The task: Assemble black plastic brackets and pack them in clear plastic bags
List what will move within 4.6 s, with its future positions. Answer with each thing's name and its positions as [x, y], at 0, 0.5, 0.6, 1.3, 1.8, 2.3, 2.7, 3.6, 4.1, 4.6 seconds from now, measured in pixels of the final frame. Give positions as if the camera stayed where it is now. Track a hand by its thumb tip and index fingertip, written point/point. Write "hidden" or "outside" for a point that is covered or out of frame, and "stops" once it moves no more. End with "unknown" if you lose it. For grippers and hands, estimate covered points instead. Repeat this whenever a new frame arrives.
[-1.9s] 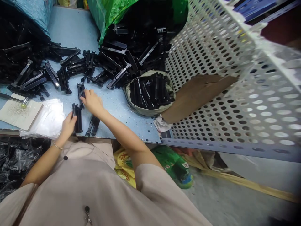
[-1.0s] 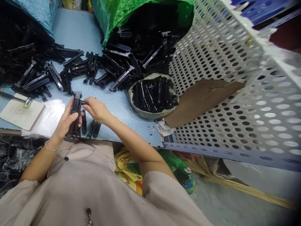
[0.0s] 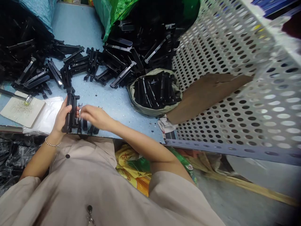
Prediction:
black plastic bracket pair: [71, 111] [69, 112] [80, 116] [87, 118] stops
black plastic bracket pair: hidden hidden [105, 72] [80, 108] [74, 109] [72, 116] [83, 120] hidden hidden hidden
black plastic bracket pair: hidden hidden hidden hidden hidden hidden [93, 89] [79, 115] [80, 118] [81, 120]
left hand: [72, 105]/[72, 97] [70, 109]/[69, 102] [77, 115]/[75, 106] [85, 106]/[84, 101] [79, 105]/[79, 104] [74, 115]/[69, 105] [80, 104]/[81, 100] [83, 110]/[77, 96] [85, 113]/[78, 98] [86, 115]/[79, 102]
right hand: [79, 112]/[81, 115] [88, 94]/[88, 94] [103, 80]/[101, 78] [87, 108]/[84, 105] [83, 108]/[84, 109] [102, 88]/[99, 86] [95, 105]/[89, 104] [88, 105]/[90, 106] [87, 103]/[90, 112] [87, 107]/[90, 110]

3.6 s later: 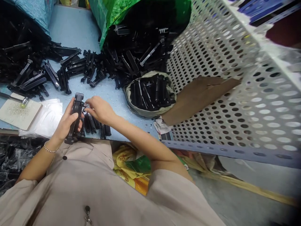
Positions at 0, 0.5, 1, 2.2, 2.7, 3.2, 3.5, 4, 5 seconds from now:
black plastic bracket pair: [75, 117] [77, 121] [77, 123] [74, 122] [75, 125] [76, 127] [77, 127] [77, 128] [73, 126]
left hand: [79, 113]/[74, 98] [80, 116]/[74, 100] [81, 118]/[76, 104] [77, 119]/[74, 105] [77, 124]/[76, 107] [78, 128]/[78, 110] [78, 129]/[78, 110] [78, 129]/[79, 111] [76, 121]/[75, 112]
right hand: [84, 108]/[86, 109] [83, 106]/[86, 115] [83, 110]/[86, 112] [85, 106]/[87, 117] [87, 106]/[88, 124] [88, 111]/[90, 123] [88, 113]/[89, 123] [89, 112]/[87, 127] [83, 116]/[87, 118]

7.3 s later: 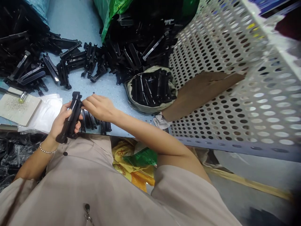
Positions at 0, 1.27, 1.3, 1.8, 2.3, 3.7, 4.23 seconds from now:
black plastic bracket pair: [106, 126] [111, 109] [113, 108] [119, 111] stops
black plastic bracket pair: [95, 121] [98, 109] [99, 108] [108, 109] stops
black plastic bracket pair: [71, 117] [74, 112] [75, 111] [86, 109] [64, 115] [61, 124] [62, 127]
clear plastic bag: hidden hidden hidden [53, 115] [51, 117] [48, 119] [56, 125]
left hand: [74, 109]/[74, 102] [73, 108]/[71, 104] [74, 107]/[73, 104] [63, 124]/[60, 122] [54, 119]/[52, 121] [42, 125]/[45, 115] [47, 129]/[48, 114]
right hand: [81, 106]/[83, 107] [96, 114]/[93, 107] [97, 113]/[94, 106] [83, 122]/[83, 118] [68, 126]/[65, 124] [67, 125]/[65, 130] [69, 125]/[64, 136]

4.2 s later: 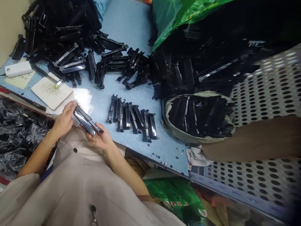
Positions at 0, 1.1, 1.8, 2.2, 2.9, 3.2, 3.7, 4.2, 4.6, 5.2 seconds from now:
black plastic bracket pair: [124, 116] [124, 116] [124, 116] [124, 116] [124, 116] [124, 116] [124, 116] [126, 115] [112, 109] [101, 107]
black plastic bracket pair: [113, 109] [113, 109] [99, 109] [94, 104] [100, 102] [90, 122] [79, 129] hidden hidden hidden
clear plastic bag: hidden [77, 106] [77, 107] [75, 107] [78, 107] [80, 110] [75, 114] hidden hidden hidden
left hand: [71, 118]/[78, 103] [44, 121]/[40, 121] [81, 108]/[78, 109] [79, 107]/[76, 108] [74, 108]/[80, 105] [76, 106]/[81, 101] [78, 134]/[86, 123] [59, 152]/[58, 148] [90, 117]/[87, 116] [90, 111]/[83, 107]
right hand: [94, 121]/[85, 129] [98, 119]/[96, 115] [97, 118]/[98, 119] [92, 112]/[92, 113] [97, 112]/[98, 114] [94, 129]/[93, 127] [80, 126]/[80, 124] [126, 120]/[128, 116] [113, 118]/[112, 113] [97, 115]/[94, 115]

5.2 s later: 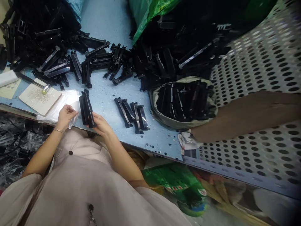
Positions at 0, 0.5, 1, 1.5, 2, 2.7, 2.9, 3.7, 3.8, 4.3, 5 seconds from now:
black plastic bracket pair: [125, 112] [125, 112] [125, 112] [125, 112] [121, 110] [88, 109] [75, 107] [75, 115] [76, 115] [55, 136] hidden
black plastic bracket pair: [87, 109] [98, 112] [89, 112] [67, 140] hidden hidden hidden hidden hidden hidden hidden
clear plastic bag: [71, 111] [71, 110] [85, 106] [64, 129] hidden hidden hidden hidden hidden hidden hidden
clear plastic bag: hidden hidden hidden hidden [67, 109] [69, 111] [67, 113] [67, 108] [69, 109] [53, 129] hidden
clear plastic bag: hidden hidden hidden hidden hidden hidden hidden hidden hidden [66, 108] [74, 109]
left hand: [80, 112]/[73, 110] [72, 112]/[76, 108] [75, 120]/[82, 112] [66, 141]/[71, 135] unknown
right hand: [86, 116]/[85, 116] [95, 122]/[95, 122] [90, 120]/[91, 113] [97, 123]/[94, 120] [122, 116]/[123, 114] [87, 118]/[87, 118] [78, 114]/[78, 114] [77, 118]/[76, 121] [77, 118]/[74, 122] [73, 124]/[70, 118] [81, 103]/[82, 101]

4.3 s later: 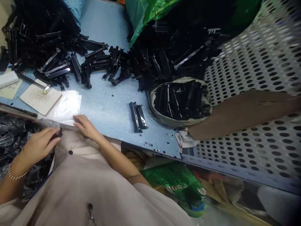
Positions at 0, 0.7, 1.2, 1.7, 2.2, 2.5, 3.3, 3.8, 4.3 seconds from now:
black plastic bracket pair: [138, 117] [138, 117] [138, 117] [138, 117] [138, 117] [138, 117] [134, 115] [88, 118] [88, 114]
clear plastic bag: [67, 107] [75, 109] [81, 108] [83, 107] [82, 110] [82, 109] stops
left hand: [58, 136]/[62, 127] [81, 122]/[79, 118] [84, 110]/[79, 110] [84, 110]/[78, 111] [82, 111]/[77, 111] [81, 108]/[79, 109] [78, 109]/[82, 106] [72, 112]/[81, 100] [73, 112]/[78, 97]
right hand: [74, 123]/[71, 117] [82, 103]/[82, 101] [84, 106]/[86, 109] [82, 107]/[84, 109] [83, 105]/[85, 108] [83, 106]/[85, 109] [134, 119]/[133, 123] [91, 118]/[88, 118] [87, 117]/[85, 118]

